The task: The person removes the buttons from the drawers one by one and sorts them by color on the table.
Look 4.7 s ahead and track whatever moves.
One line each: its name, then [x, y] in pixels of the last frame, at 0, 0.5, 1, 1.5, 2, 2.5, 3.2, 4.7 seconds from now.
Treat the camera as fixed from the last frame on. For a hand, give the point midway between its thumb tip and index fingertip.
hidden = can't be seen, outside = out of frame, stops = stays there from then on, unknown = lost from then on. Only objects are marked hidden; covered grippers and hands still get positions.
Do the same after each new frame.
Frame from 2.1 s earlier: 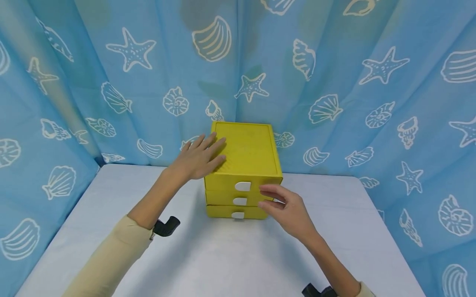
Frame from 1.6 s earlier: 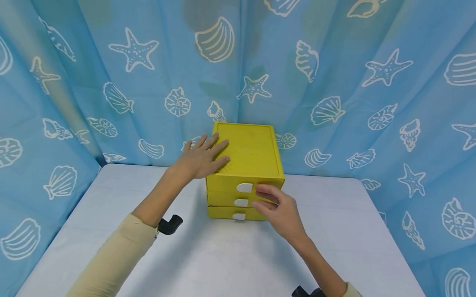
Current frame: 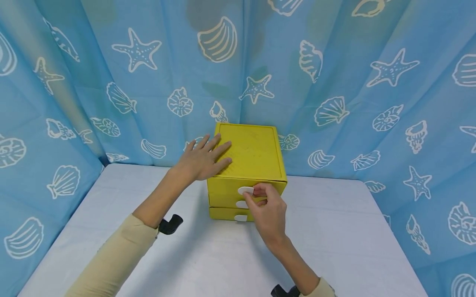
yellow drawer with white handle: [246, 188] [246, 193] [246, 202] [246, 209] [246, 215] [245, 219] stops
right hand: [251, 191] [252, 202] [252, 215] [253, 226] [254, 237] [253, 243] [264, 248] [268, 209]

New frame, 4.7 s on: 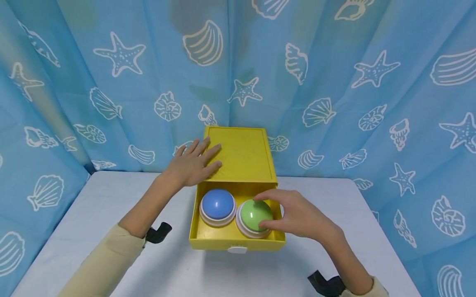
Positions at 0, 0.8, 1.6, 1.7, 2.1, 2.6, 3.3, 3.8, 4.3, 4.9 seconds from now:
green button with white base: [254, 217] [255, 218] [256, 217] [259, 214] [274, 207] [298, 200] [306, 196] [306, 197] [304, 197] [301, 197]
right hand: [259, 211] [256, 215] [258, 212] [260, 209] [277, 201] [299, 194] [305, 190] [305, 191] [302, 191] [299, 191]

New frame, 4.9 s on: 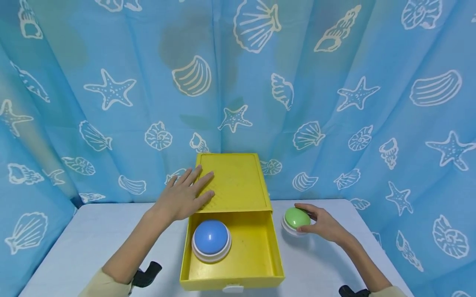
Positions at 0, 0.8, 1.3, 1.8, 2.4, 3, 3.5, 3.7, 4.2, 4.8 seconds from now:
right hand: [295, 214] [290, 214] [291, 215] [292, 216] [292, 208] [284, 208] [249, 225] [237, 227] [223, 226] [215, 226]

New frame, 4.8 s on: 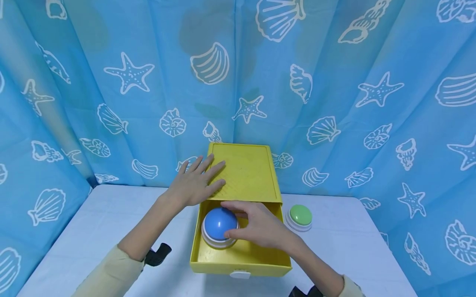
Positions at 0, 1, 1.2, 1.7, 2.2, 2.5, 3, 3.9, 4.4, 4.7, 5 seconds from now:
blue button with white base: [220, 226] [221, 230] [221, 229] [224, 230] [237, 227] [261, 216] [302, 208] [319, 227] [314, 236] [313, 240] [313, 242]
right hand: [226, 215] [225, 222] [225, 222] [228, 224] [243, 219] [268, 210] [306, 203] [321, 222] [316, 230] [313, 234] [313, 236]

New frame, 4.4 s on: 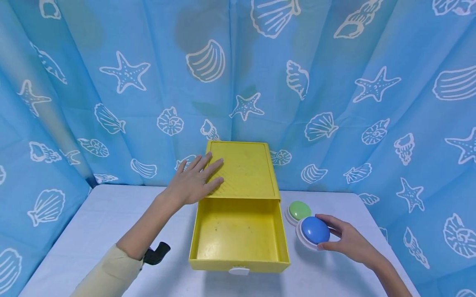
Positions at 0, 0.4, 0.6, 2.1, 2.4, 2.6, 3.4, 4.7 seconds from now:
right hand: [314, 226] [312, 230] [312, 233] [310, 234] [309, 234] [309, 234] [307, 217] [251, 279]

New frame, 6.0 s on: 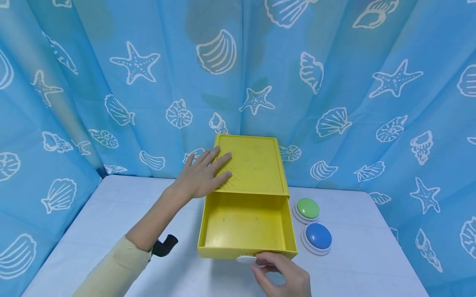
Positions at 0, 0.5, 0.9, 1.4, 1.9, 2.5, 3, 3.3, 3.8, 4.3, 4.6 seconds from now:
yellow drawer with white handle: [247, 231] [247, 227] [247, 222] [247, 216] [246, 208] [246, 202] stops
right hand: [255, 258] [255, 250] [255, 242] [255, 230] [254, 214] [254, 204] [254, 203] [254, 206] [251, 216] stops

